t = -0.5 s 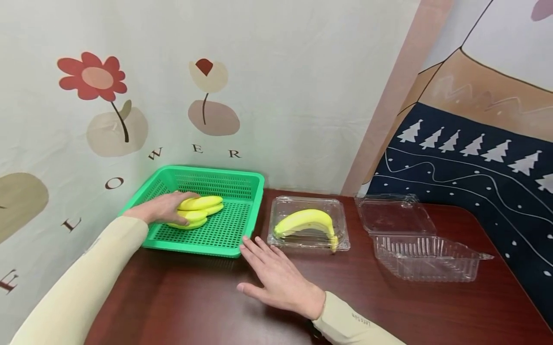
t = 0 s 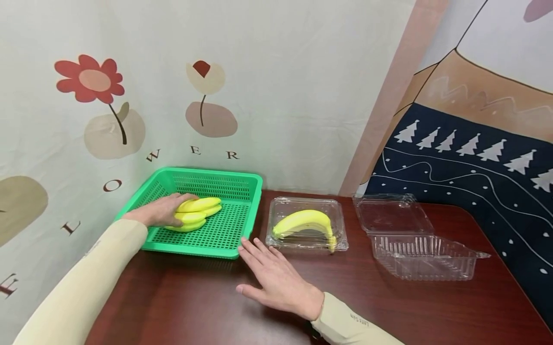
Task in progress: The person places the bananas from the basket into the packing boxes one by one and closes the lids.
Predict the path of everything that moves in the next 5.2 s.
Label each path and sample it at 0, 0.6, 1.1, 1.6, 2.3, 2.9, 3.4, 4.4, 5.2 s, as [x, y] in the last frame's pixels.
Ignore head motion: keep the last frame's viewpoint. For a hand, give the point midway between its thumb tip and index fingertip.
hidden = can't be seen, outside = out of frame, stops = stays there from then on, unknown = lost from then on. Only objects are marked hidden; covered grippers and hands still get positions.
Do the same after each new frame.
bunch of yellow bananas: [194, 213] [192, 213] [189, 206] [187, 199] [224, 203] [260, 214] [282, 217] [316, 221] [365, 234]
left hand: [182, 213] [182, 212] [178, 206] [175, 201] [212, 206] [247, 215] [270, 219] [303, 223] [354, 238]

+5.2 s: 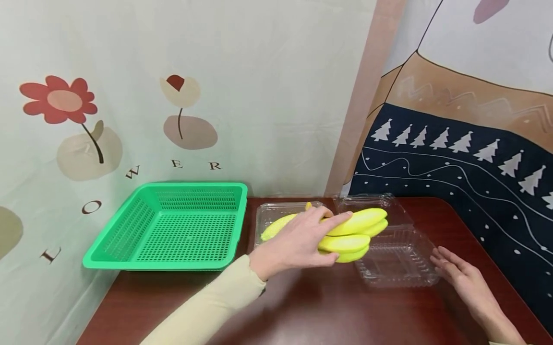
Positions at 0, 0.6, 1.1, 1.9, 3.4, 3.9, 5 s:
bunch of yellow bananas: [347, 233] [402, 251] [406, 257] [393, 264] [387, 266] stops
left hand: [337, 237] [392, 254] [404, 263] [395, 267] [359, 223] [351, 218] [342, 215]
right hand: [432, 254] [426, 259] [428, 260] [421, 261] [418, 222] [406, 223] [409, 219]

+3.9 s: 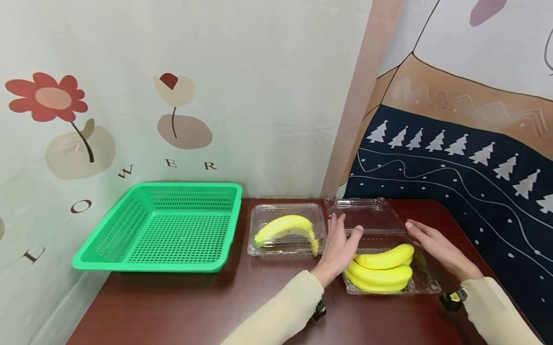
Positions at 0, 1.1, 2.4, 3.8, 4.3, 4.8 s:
left hand: [346, 220] [337, 216] [336, 209] [350, 231] [350, 245] [348, 261]
right hand: [401, 225] [404, 221] [427, 215] unknown

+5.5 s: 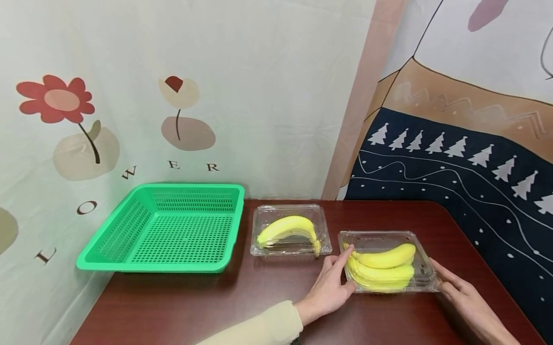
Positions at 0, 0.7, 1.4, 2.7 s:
right hand: [424, 269] [424, 269] [421, 272] [426, 258]

